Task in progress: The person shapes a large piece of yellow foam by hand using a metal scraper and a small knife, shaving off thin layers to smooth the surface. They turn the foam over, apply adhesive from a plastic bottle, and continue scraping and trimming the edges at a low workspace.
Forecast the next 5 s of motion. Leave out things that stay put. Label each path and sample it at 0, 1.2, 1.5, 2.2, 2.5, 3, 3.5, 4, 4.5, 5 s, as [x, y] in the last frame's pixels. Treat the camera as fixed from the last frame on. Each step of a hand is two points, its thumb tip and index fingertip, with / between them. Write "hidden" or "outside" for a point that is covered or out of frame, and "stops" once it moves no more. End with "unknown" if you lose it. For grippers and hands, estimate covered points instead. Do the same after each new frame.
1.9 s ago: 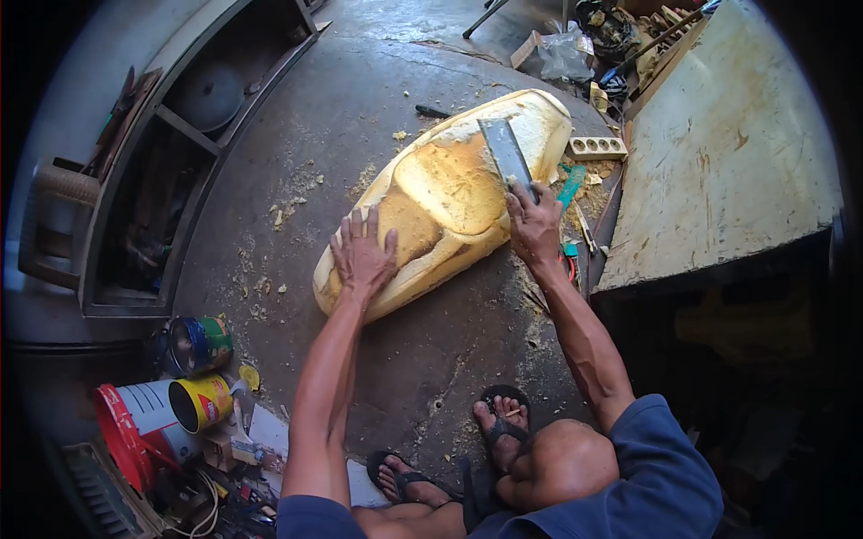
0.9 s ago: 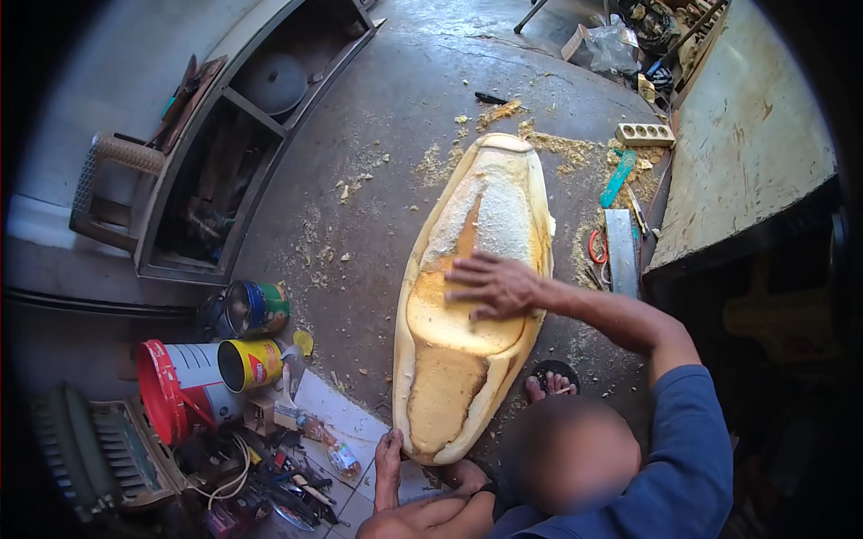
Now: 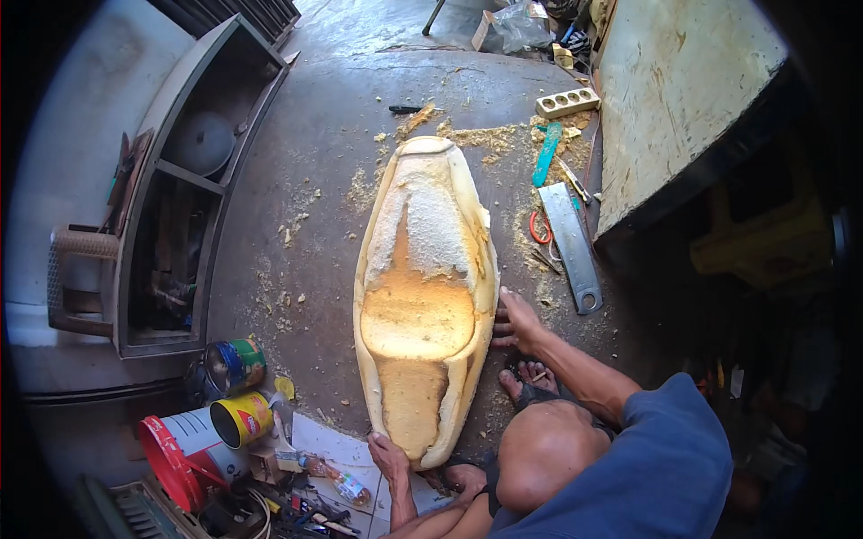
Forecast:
large yellow foam seat cushion: [422, 299] [373, 271] [360, 228] [379, 339] [347, 325] [451, 300] [399, 259] [394, 221] [371, 234] [385, 236]
flat metal scraper blade: [570, 248] [570, 248] [570, 248] [570, 248] [570, 248] [570, 248] [577, 239] [598, 228] [528, 265] [512, 241]
left hand: [378, 434]/[380, 433] [342, 220]/[321, 195] [362, 208]/[356, 185] [417, 261]/[370, 187] [382, 297]/[313, 256] [470, 350]/[474, 273] [402, 320]/[387, 278] [448, 321]/[431, 291] [452, 339]/[428, 303] [403, 372]/[392, 321]
right hand: [506, 282]/[504, 290] [413, 316]/[404, 310] [409, 297]/[405, 292] [445, 330]/[442, 331] [495, 309]/[493, 300] [566, 226]/[562, 220] [572, 288]/[586, 260] [600, 282]/[606, 250] [534, 315]/[541, 298] [522, 302]/[518, 267]

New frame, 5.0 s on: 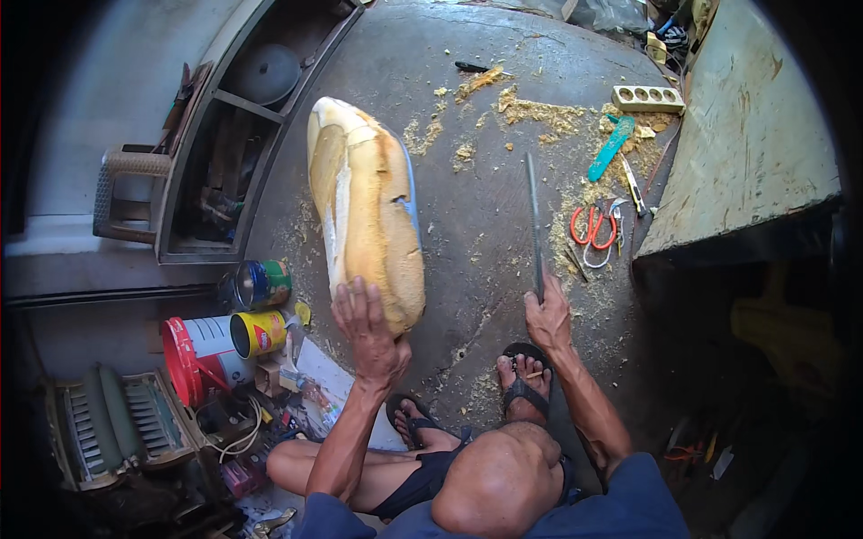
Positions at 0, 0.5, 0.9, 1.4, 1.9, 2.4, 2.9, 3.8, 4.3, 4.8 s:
large yellow foam seat cushion: [367, 213] [332, 274] [378, 229] [378, 229] [353, 213] [397, 193] [417, 197] [428, 257] [417, 264] [415, 263]
flat metal scraper blade: [535, 232] [475, 162] [559, 224] [582, 250] [562, 276] [577, 299] [577, 299] [546, 249] [585, 212] [567, 220]
left hand: [393, 331]/[385, 284] [345, 403]/[298, 363] [425, 345]/[396, 290] [445, 290]/[462, 298] [475, 242]/[459, 222] [504, 232]/[492, 204] [376, 208]/[391, 207] [395, 305]/[410, 292] [392, 309]/[404, 297] [388, 302]/[400, 291]
right hand: [532, 296]/[539, 258] [513, 201]/[494, 178] [557, 275]/[565, 247] [576, 299]/[601, 274] [542, 252]/[568, 215] [526, 257]/[546, 224] [558, 238]/[570, 205] [572, 318]/[559, 276] [605, 268]/[592, 220] [597, 267]/[576, 226]

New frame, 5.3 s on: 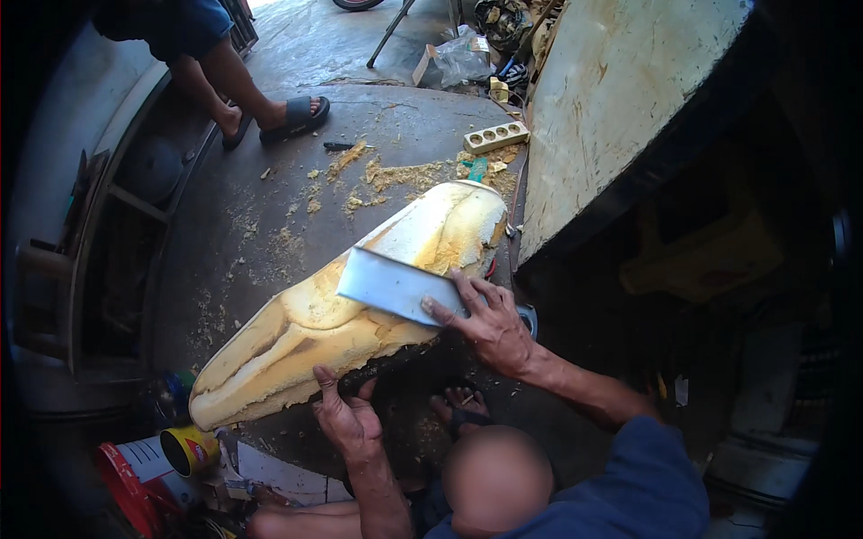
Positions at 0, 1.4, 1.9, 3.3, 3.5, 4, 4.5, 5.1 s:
large yellow foam seat cushion: [353, 307] [274, 318] [263, 318] [301, 342] [326, 336] [326, 336] [342, 367] [353, 396]
flat metal scraper blade: [425, 296] [525, 337] [525, 339] [510, 343] [519, 340] [532, 341] [449, 280] [339, 261]
left hand: [314, 370]/[320, 358] [230, 425]/[229, 407] [239, 422]/[237, 404] [314, 418]/[318, 394] [380, 411]/[388, 400] [252, 369]/[252, 379] [268, 420]/[300, 428] [310, 480]/[328, 483]
right hand: [462, 321]/[425, 307] [541, 364]/[542, 334] [498, 346]/[507, 311] [422, 282]/[433, 246] [503, 335]/[516, 298] [534, 365]/[550, 325] [457, 318]/[471, 280] [339, 271]/[350, 266]

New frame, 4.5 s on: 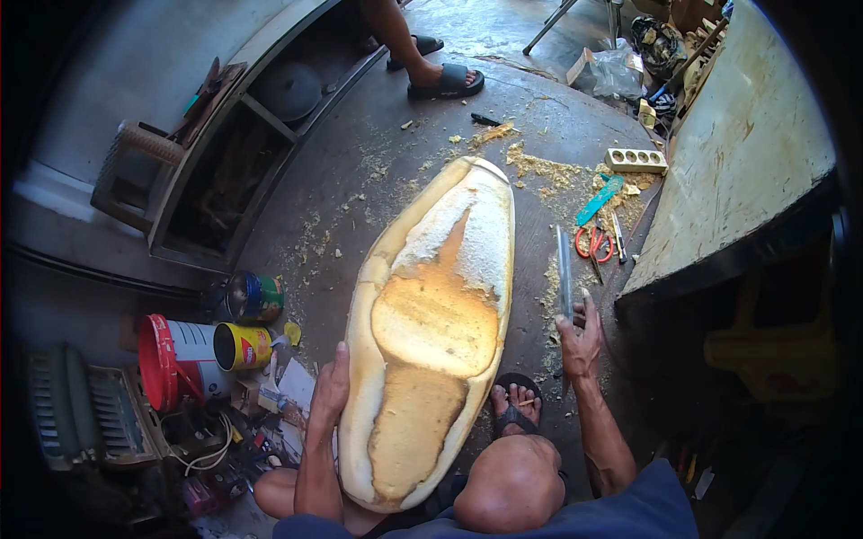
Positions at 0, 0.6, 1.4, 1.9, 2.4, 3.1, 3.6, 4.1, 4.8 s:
large yellow foam seat cushion: [431, 323] [430, 354] [425, 335] [431, 346] [422, 336] [419, 333] [427, 332] stops
flat metal scraper blade: [565, 283] [472, 224] [399, 307] [483, 197] [372, 332] [381, 317] [444, 224] [489, 193] [484, 196]
left hand: [338, 344]/[362, 364] [348, 413]/[362, 423] [341, 407]/[357, 422] [352, 400]/[371, 414] [350, 402]/[368, 414] [344, 397]/[365, 410] [342, 397]/[365, 409] [335, 396]/[360, 413] [328, 400]/[345, 408]
right hand: [556, 323]/[582, 293] [465, 235]/[476, 234] [414, 314]/[418, 305] [464, 228]/[468, 226] [399, 321]/[400, 310] [406, 291]/[407, 281] [436, 272]/[436, 260] [453, 247]/[459, 237] [448, 247]/[455, 242]

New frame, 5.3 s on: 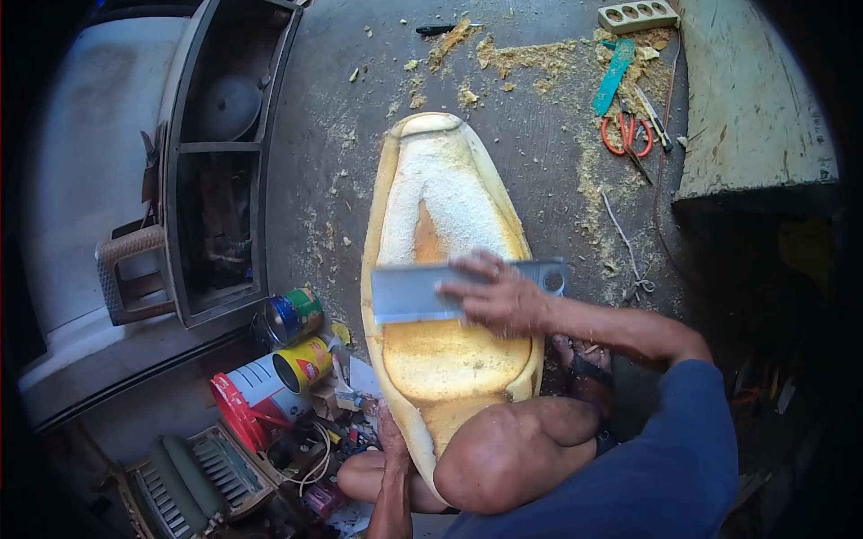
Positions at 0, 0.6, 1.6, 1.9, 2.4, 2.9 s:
large yellow foam seat cushion: [448, 299] [456, 291] [457, 283] [452, 276] [462, 282] [186, 358]
flat metal scraper blade: [461, 290] [460, 147] [444, 245] [432, 328] [510, 122] [408, 43]
left hand: [382, 399]/[408, 397] [379, 397]/[407, 395] [391, 391]/[422, 387] [386, 389]/[414, 382] [406, 395]/[431, 384] [164, 409]/[208, 387]
right hand: [469, 295]/[471, 286] [453, 230]/[453, 218] [457, 274]/[457, 267] [435, 344]/[432, 335] [511, 170]/[517, 160] unknown

